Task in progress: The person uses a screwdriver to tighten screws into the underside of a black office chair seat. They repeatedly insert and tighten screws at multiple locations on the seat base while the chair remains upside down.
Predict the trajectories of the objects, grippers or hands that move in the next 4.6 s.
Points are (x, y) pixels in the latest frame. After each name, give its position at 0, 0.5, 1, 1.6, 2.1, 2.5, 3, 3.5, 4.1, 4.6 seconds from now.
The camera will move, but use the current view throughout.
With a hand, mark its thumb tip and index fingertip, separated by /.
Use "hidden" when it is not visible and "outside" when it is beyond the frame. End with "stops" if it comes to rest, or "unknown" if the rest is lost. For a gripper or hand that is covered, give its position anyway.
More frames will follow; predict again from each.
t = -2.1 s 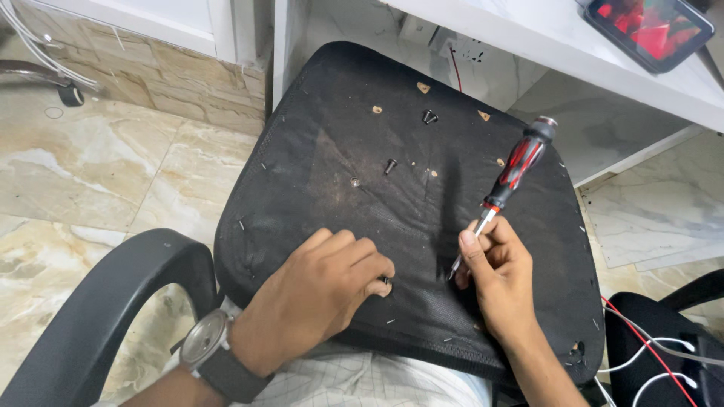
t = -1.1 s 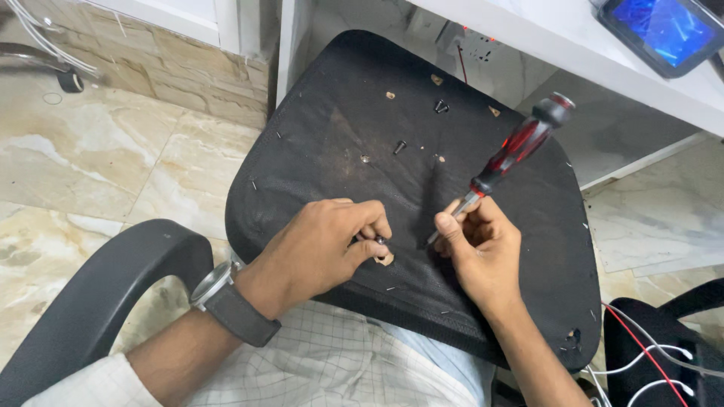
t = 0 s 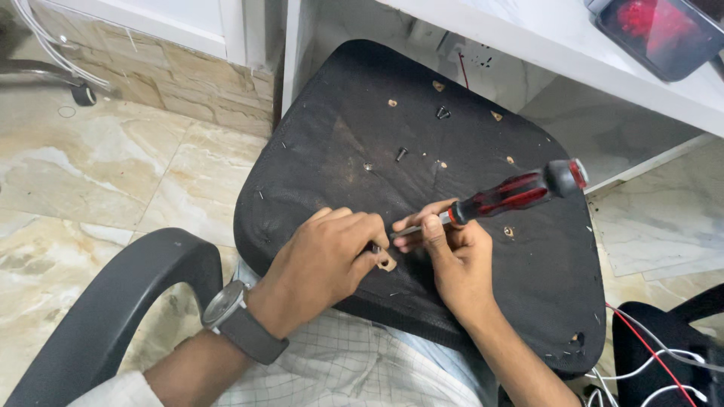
red and black screwdriver: (493, 201) (491, 196) (492, 194) (487, 191) (492, 192) (511, 192) (502, 186) (486, 200) (508, 199) (511, 198)
small black screw: (374, 248) (375, 261) (374, 252) (386, 261) (380, 256) (380, 256) (403, 248) (388, 251) (395, 244) (391, 240)
left hand: (390, 258)/(380, 246) (386, 279)/(390, 268) (381, 266)/(385, 261) (357, 287)/(402, 259) (355, 266)/(364, 230) (358, 270)/(379, 210) (396, 248)/(392, 244) (392, 243)/(387, 248) (391, 251)/(387, 246) (388, 244)/(387, 238)
right hand: (429, 217)/(416, 219) (433, 214)/(417, 220) (437, 211)/(423, 215) (435, 210)/(418, 218) (439, 207)/(425, 215) (452, 204)/(440, 215) (446, 206)/(435, 217) (427, 225)/(418, 230) (447, 216)/(433, 227) (450, 212)/(437, 222)

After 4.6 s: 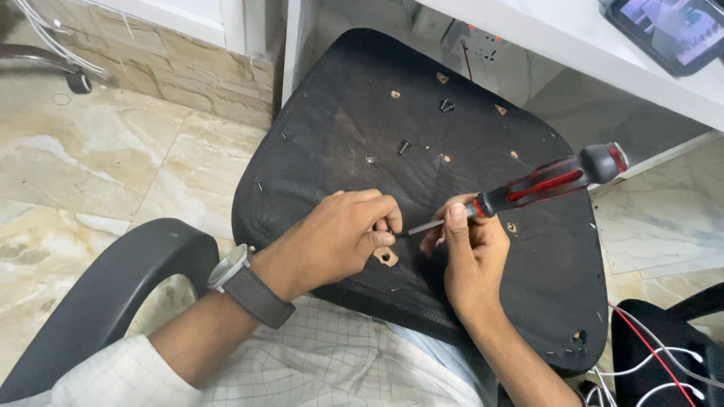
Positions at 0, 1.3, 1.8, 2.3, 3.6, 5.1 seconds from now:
red and black screwdriver: (519, 192) (510, 200) (504, 208) (506, 214) (498, 222) (467, 194)
small black screw: (396, 234) (386, 246) (394, 244) (396, 257) stops
left hand: (393, 238)/(392, 232) (406, 264)/(413, 235) (403, 253)/(416, 234) (403, 268)/(394, 257) (404, 275)/(381, 257) (402, 275)/(384, 259)
right hand: (456, 206)/(442, 216) (450, 214)/(436, 223) (446, 219)/(433, 228) (449, 225)/(436, 230) (438, 234)/(425, 240) (415, 238)/(411, 236)

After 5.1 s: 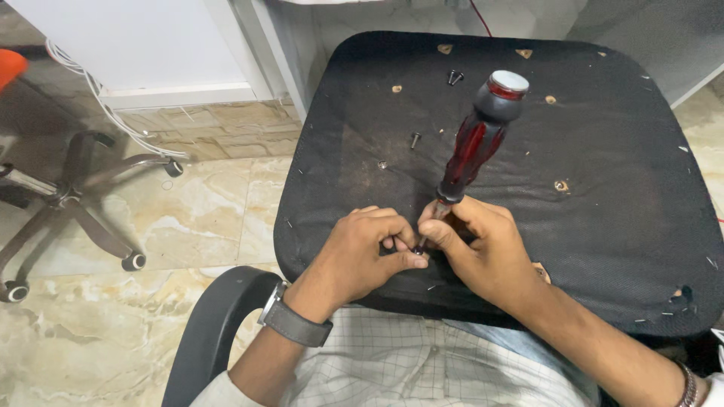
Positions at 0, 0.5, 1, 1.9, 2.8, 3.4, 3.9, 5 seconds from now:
red and black screwdriver: (466, 162) (465, 169) (459, 168) (457, 169) (451, 171) (474, 168) (471, 169) (456, 176)

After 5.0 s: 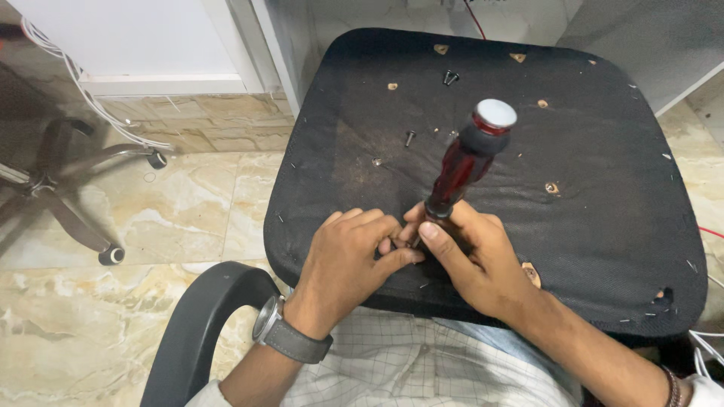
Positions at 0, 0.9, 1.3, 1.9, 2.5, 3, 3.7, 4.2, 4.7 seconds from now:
red and black screwdriver: (455, 179) (443, 171) (447, 172) (451, 169) (449, 176) (448, 166) (455, 173) (454, 169) (449, 167)

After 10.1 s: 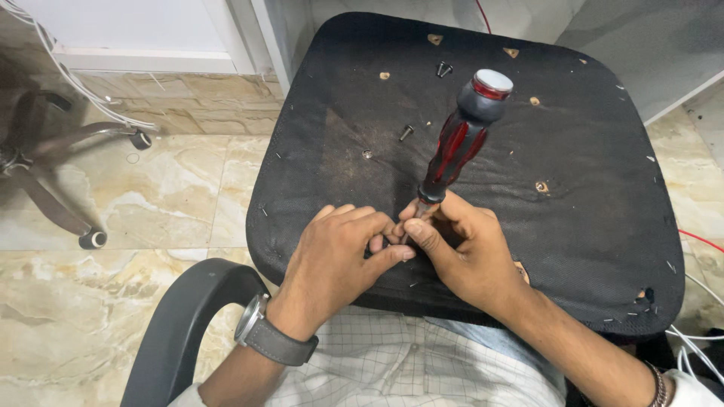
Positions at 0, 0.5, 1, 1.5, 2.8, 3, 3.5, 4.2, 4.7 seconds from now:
red and black screwdriver: (450, 158) (450, 156) (453, 154) (455, 157) (457, 154) (458, 150) (453, 164) (465, 171) (469, 168)

